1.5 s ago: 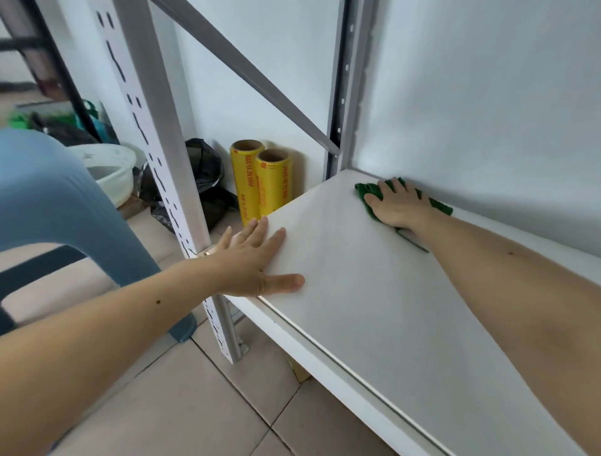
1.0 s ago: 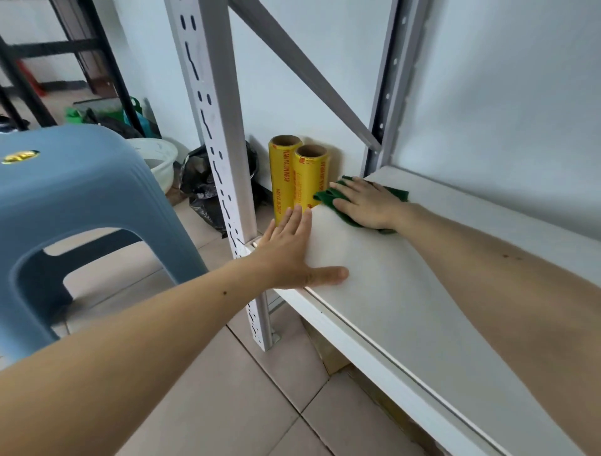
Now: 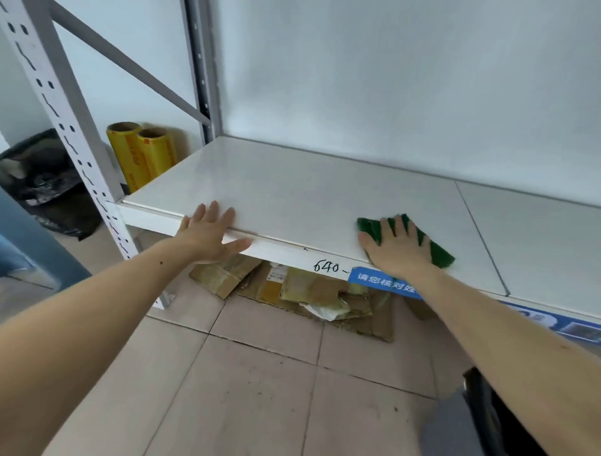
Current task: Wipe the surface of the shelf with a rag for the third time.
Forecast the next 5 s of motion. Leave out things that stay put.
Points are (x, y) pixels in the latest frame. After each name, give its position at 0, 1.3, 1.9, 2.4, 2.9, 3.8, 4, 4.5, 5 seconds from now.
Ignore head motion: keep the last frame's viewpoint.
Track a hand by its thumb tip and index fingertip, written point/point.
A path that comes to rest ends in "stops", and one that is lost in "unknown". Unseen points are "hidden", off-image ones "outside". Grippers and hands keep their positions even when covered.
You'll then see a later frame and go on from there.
green rag: (404, 240) outside outside (374, 373) (181, 309) outside outside outside outside
gray trash bin with black liner: (479, 421) outside (501, 429) (267, 364) (100, 351) (64, 325) stops
left hand: (249, 240)/(231, 207) (510, 411)/(476, 391) (405, 368)/(398, 359) (178, 348)/(181, 342) outside outside outside outside outside
right hand: (363, 233)/(383, 218) outside outside (346, 355)/(360, 355) (179, 310)/(191, 303) outside outside outside outside

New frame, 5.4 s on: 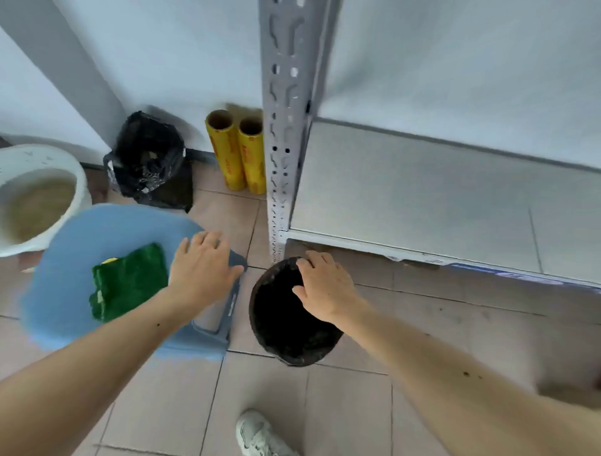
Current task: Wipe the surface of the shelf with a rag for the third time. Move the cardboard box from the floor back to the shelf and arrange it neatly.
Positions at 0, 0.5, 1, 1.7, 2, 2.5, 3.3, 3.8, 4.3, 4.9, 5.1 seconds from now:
taped cardboard box labeled 2013: outside outside outside outside outside outside outside outside (548, 250) (383, 164) (365, 149)
left hand: (240, 264)/(225, 241) (512, 370)/(495, 354) outside outside (577, 427)/(579, 388) (564, 426)/(568, 409) outside outside (542, 312)/(527, 242) (384, 221)/(358, 182) (361, 204)/(341, 172)
right hand: (294, 284)/(300, 260) outside/(590, 425) outside outside outside outside outside outside outside (438, 207)/(449, 173) (410, 192)/(426, 163)

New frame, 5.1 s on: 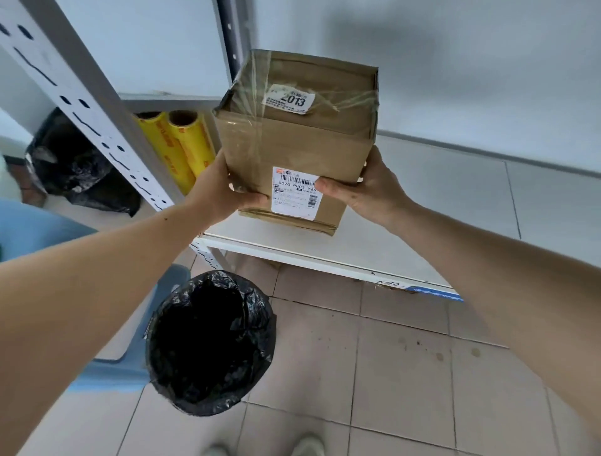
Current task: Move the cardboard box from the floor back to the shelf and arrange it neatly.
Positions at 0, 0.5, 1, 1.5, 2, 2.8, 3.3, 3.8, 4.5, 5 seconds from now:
taped cardboard box labeled 2013: (298, 139) (274, 136) (268, 139) (280, 152) stops
left hand: (264, 201)/(242, 159) (246, 192)/(225, 158) (246, 206)/(220, 183) (287, 255)/(274, 242) (432, 376)/(424, 351) outside outside outside outside outside
right hand: (314, 182)/(348, 146) (284, 179)/(319, 147) (289, 192)/(331, 149) (385, 265)/(392, 235) outside/(549, 440) outside outside outside outside outside

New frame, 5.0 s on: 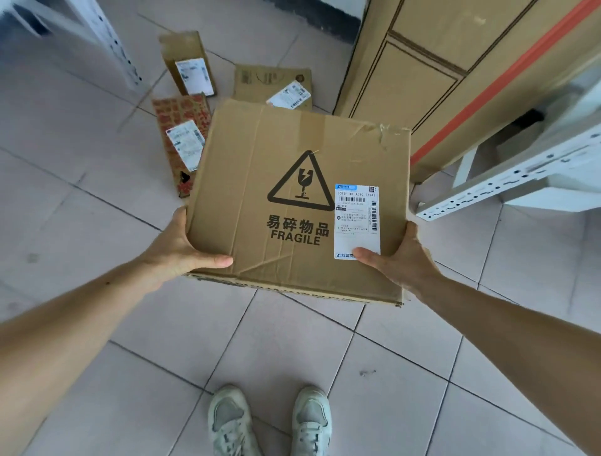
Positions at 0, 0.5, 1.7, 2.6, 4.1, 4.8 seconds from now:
large cardboard box marked FRAGILE: (300, 200) (112, 172) outside outside outside outside
left hand: (231, 263)/(204, 210) outside unknown
right hand: (350, 249)/(394, 226) (187, 212)/(257, 146) outside outside outside outside/(27, 208)

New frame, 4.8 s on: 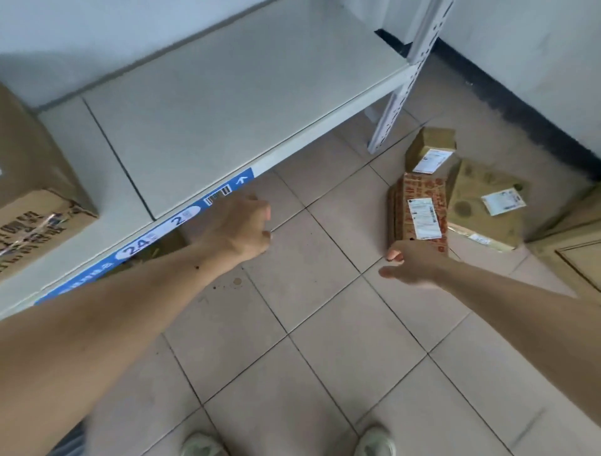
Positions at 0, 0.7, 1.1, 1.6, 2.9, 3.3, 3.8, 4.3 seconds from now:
cardboard box with red print: (420, 216) (420, 216) (420, 216) (420, 216) (353, 110) (185, 119) (99, 112) (73, 99)
left hand: (272, 229)/(266, 216) (404, 234)/(394, 225) (424, 244)/(393, 230) (434, 248)/(408, 227) (391, 186)/(331, 147) (224, 194)/(175, 161) (144, 168)/(103, 153) (114, 151)/(79, 135)
right hand: (376, 269)/(385, 256) (468, 249)/(480, 241) (441, 245)/(461, 236) (431, 246)/(438, 230) (407, 160)/(381, 126) (233, 166)/(227, 135) (148, 151)/(151, 129) (113, 130)/(122, 124)

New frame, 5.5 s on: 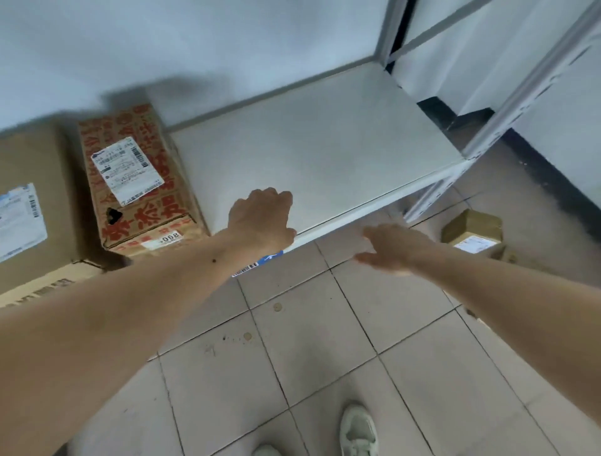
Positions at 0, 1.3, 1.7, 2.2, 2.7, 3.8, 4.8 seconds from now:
flat cardboard box with fan drawing: (521, 304) (521, 304) (521, 304) (521, 303) (538, 304) (549, 243) (303, 211)
left hand: (291, 226)/(286, 203) (543, 302)/(527, 286) (518, 320)/(500, 300) (505, 324)/(476, 300) (526, 330)/(495, 301) (569, 315)/(499, 281) (298, 279)/(248, 266)
right hand: (352, 253)/(363, 237) outside (584, 338)/outside (549, 328)/(570, 338) (577, 318)/(599, 337) outside (341, 211)/(372, 195)

